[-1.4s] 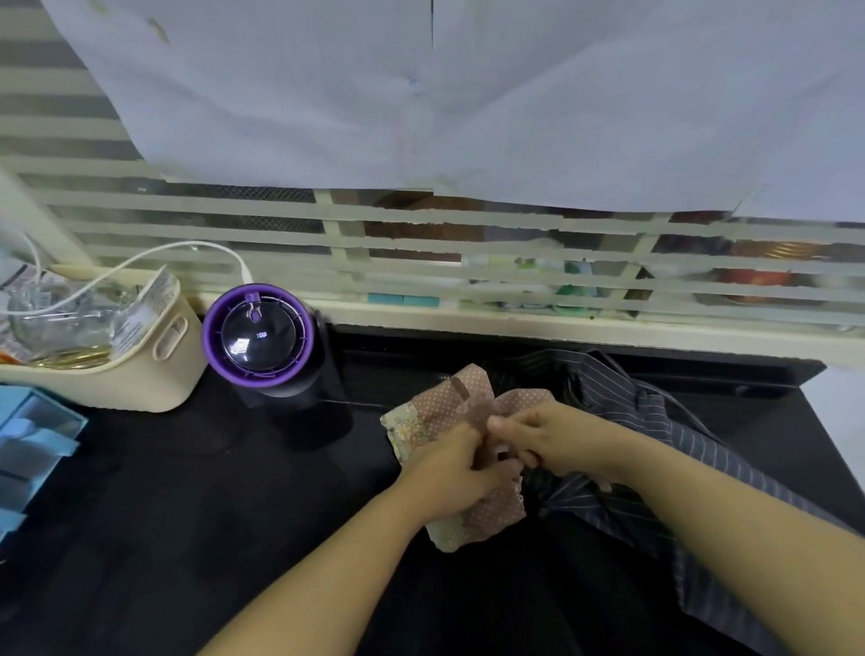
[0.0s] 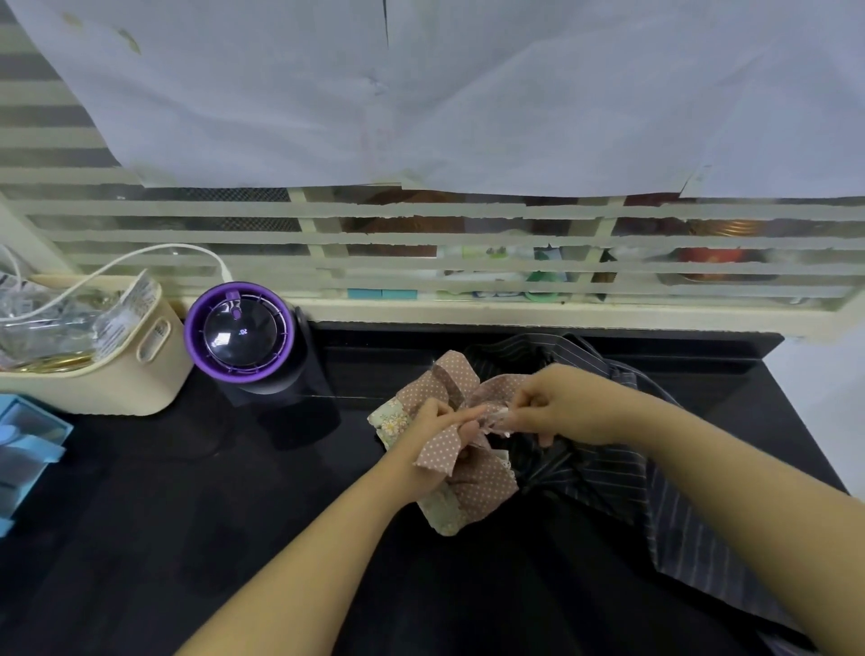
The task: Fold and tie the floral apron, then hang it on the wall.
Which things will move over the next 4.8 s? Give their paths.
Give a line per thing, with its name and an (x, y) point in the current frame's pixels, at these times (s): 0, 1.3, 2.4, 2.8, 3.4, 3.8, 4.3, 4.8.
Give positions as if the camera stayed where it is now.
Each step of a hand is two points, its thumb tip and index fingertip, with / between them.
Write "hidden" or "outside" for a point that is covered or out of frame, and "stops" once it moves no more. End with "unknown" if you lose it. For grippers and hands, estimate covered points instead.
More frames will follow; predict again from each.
pink dotted floral apron: (459, 440) (446, 411) (462, 441) (467, 438) (448, 434) (454, 439) stops
left hand: (477, 422)/(494, 404) (474, 481)/(497, 468) (410, 432)/(410, 455) (446, 423)/(451, 430) (463, 437)/(468, 422) (461, 411)/(485, 419) (471, 424)/(453, 434) (451, 446)/(450, 432)
right hand: (493, 419)/(509, 432) (457, 448)/(445, 447) (514, 411)/(511, 437) (505, 428)/(497, 453) (443, 419)/(430, 417) (492, 418)/(481, 417) (454, 449)/(474, 438) (462, 447)/(456, 438)

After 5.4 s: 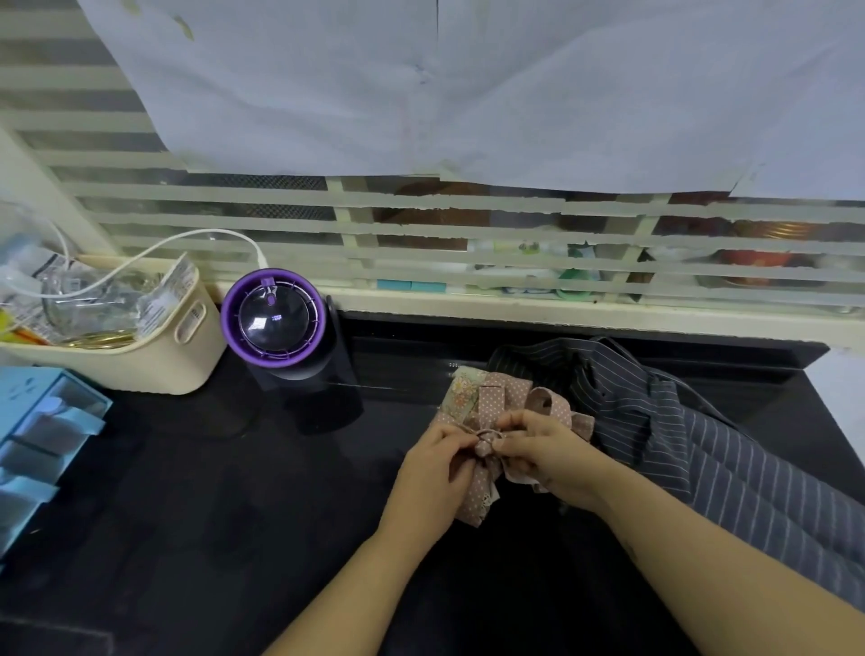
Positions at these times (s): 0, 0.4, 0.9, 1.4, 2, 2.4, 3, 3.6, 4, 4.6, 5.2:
pink dotted floral apron: (489, 430) (486, 430) (481, 449) (487, 453) (294, 327) hidden hidden hidden hidden hidden hidden
left hand: (477, 454)/(484, 434) (478, 437)/(472, 446) (452, 464)/(444, 463) (472, 439)/(428, 432) (258, 376)/(314, 324) unknown
right hand: (491, 445)/(490, 429) (489, 444)/(480, 431) (516, 454)/(523, 463) (529, 418)/(560, 398) (426, 258)/(397, 268) unknown

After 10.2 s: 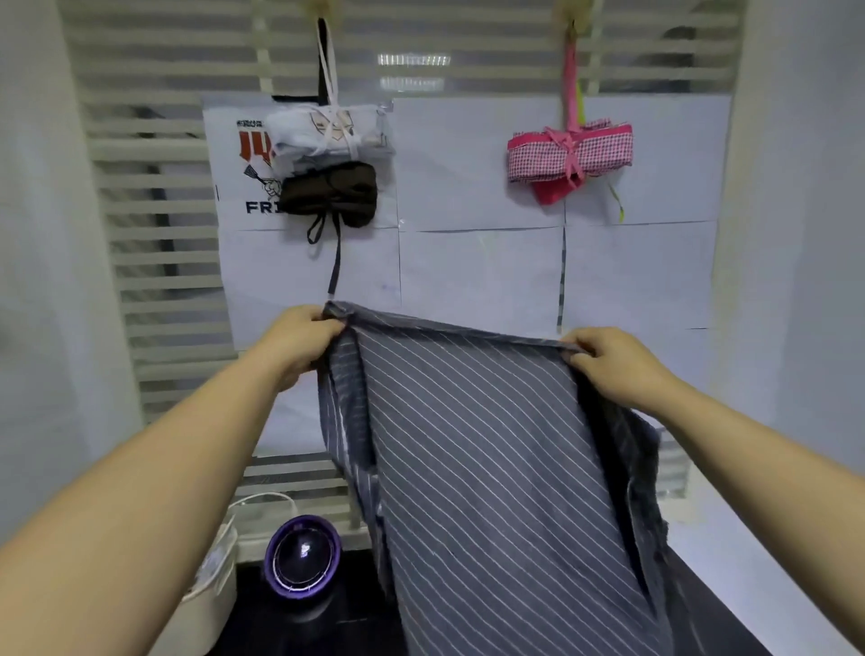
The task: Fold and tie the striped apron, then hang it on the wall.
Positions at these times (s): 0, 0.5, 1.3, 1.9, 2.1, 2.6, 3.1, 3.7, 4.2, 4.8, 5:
dark gray striped apron: (493, 494) (518, 435) (610, 575) (561, 567) (498, 548) (487, 543) (447, 538) (455, 520) (425, 524) (433, 515) (438, 513)
left hand: (342, 321)/(353, 325) (383, 243)/(381, 259) (535, 612)/(555, 614) (449, 473)/(463, 476) (399, 387)/(396, 413) (338, 415)/(335, 416) (322, 391)/(325, 387) (326, 392)/(315, 403) (238, 367)/(275, 364) (250, 394)/(272, 388) (258, 388)/(286, 395)
right hand: (568, 352)/(563, 362) (587, 299)/(583, 335) (580, 356)/(562, 380) (700, 340)/(679, 369) (666, 369)/(662, 404) (624, 404)/(676, 420) (658, 371)/(661, 367) (674, 368)/(659, 360) (611, 396)/(609, 394) (620, 381)/(601, 392) (649, 371)/(630, 378)

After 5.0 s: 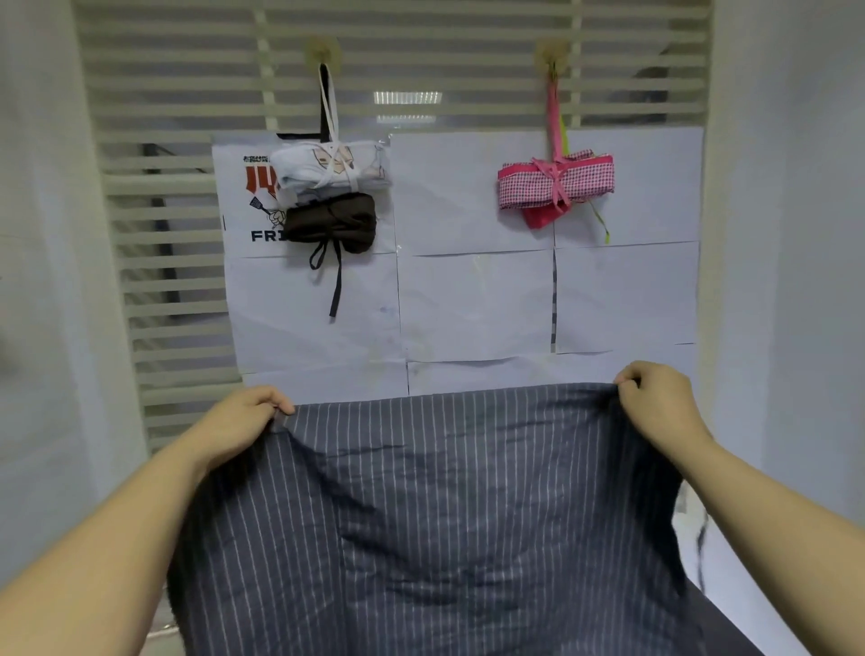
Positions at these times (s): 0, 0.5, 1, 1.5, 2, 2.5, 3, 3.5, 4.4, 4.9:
dark gray striped apron: (439, 527) (481, 506) (485, 519) (551, 585) outside outside outside outside outside outside
left hand: (262, 408)/(290, 415) (368, 426)/(354, 433) (330, 410)/(325, 408) outside/(346, 626) outside outside outside outside (477, 589)/(462, 561) outside
right hand: (637, 385)/(619, 392) (651, 352)/(646, 367) (631, 381)/(636, 396) (740, 578)/(717, 567) outside outside outside outside (560, 581)/(577, 554) outside

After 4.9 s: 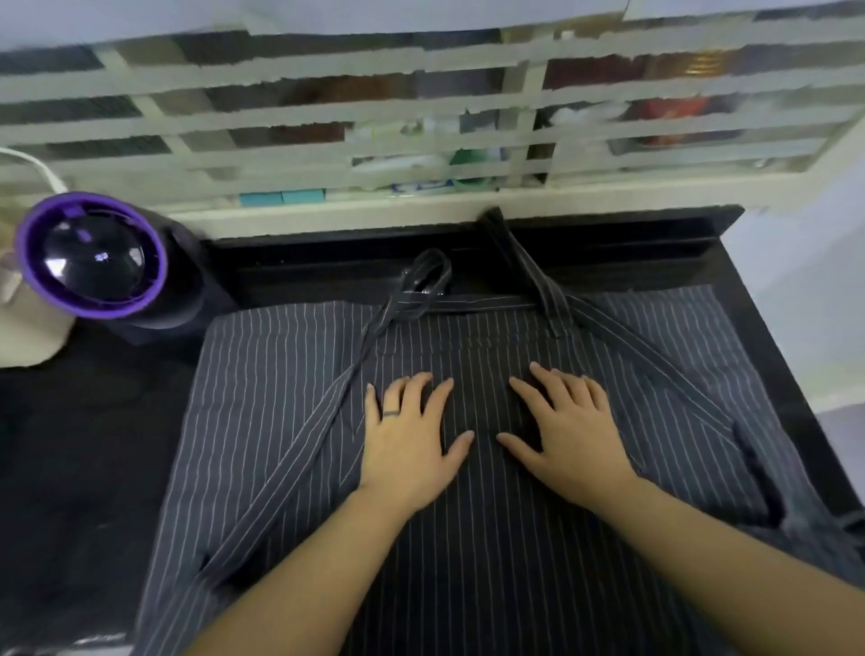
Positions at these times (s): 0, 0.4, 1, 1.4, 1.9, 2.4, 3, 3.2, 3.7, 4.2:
dark gray striped apron: (487, 473) (472, 490) (470, 485) (470, 455) (463, 430) (476, 429) (489, 480) (489, 468) (470, 437) (479, 444)
left hand: (467, 428)/(445, 379) (446, 390)/(432, 333) (441, 407)/(433, 374) (440, 384)/(430, 354) (442, 321)/(436, 290) (532, 460)/(518, 409) (631, 573)/(592, 486) (625, 573)/(589, 486) (622, 567)/(591, 484) (623, 567)/(587, 478)
right hand: (503, 432)/(520, 390) (498, 386)/(501, 331) (532, 358)/(531, 332) (523, 304)/(526, 262) (507, 376)/(522, 324) (599, 468)/(596, 433) (860, 553)/outside outside (811, 470)/(812, 483) outside

